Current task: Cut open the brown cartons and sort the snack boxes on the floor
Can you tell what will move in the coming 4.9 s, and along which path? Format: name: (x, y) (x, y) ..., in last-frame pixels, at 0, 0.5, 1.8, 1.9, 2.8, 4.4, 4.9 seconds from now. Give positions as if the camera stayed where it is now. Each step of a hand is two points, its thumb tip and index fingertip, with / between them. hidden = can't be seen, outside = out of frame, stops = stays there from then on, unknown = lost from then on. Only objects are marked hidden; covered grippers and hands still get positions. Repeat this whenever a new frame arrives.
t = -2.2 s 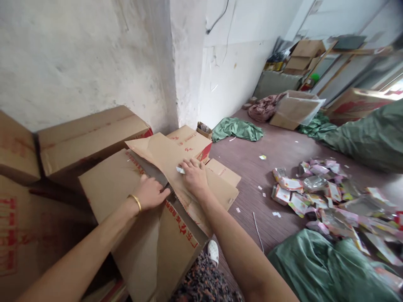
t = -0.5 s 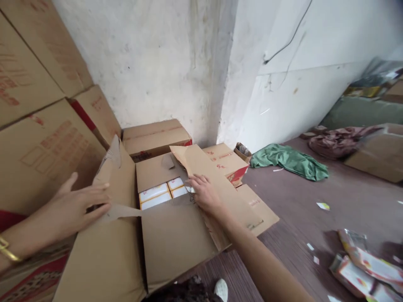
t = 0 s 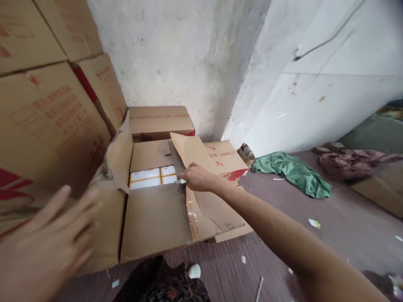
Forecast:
brown carton with red print: (157, 195) (151, 201) (181, 200) (181, 201) (178, 198) (199, 220) (185, 219)
small box cutter: (182, 180) (172, 180) (177, 187) (176, 187) (185, 173) (250, 188) hidden
right hand: (188, 180)/(181, 182) (175, 182)/(177, 180) (177, 189)/(178, 188) (177, 190)/(178, 188) (179, 177)/(187, 177) (247, 184)/(237, 179) (236, 193)/(230, 188)

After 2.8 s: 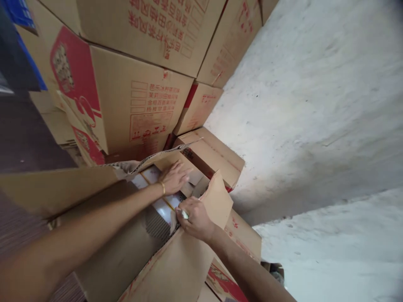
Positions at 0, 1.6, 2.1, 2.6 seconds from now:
brown carton with red print: (154, 226) (134, 285) (139, 252) (128, 232)
small box cutter: (184, 215) outside hidden hidden
right hand: (175, 211)/(181, 220) outside/(231, 298) outside/(211, 291) outside

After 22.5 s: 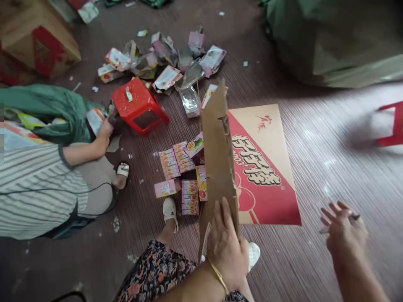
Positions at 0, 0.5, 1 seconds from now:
brown carton with red print: (249, 168) (225, 165) (179, 171)
left hand: (232, 236)/(223, 201) (201, 233)/(197, 202) (135, 212)/(133, 198)

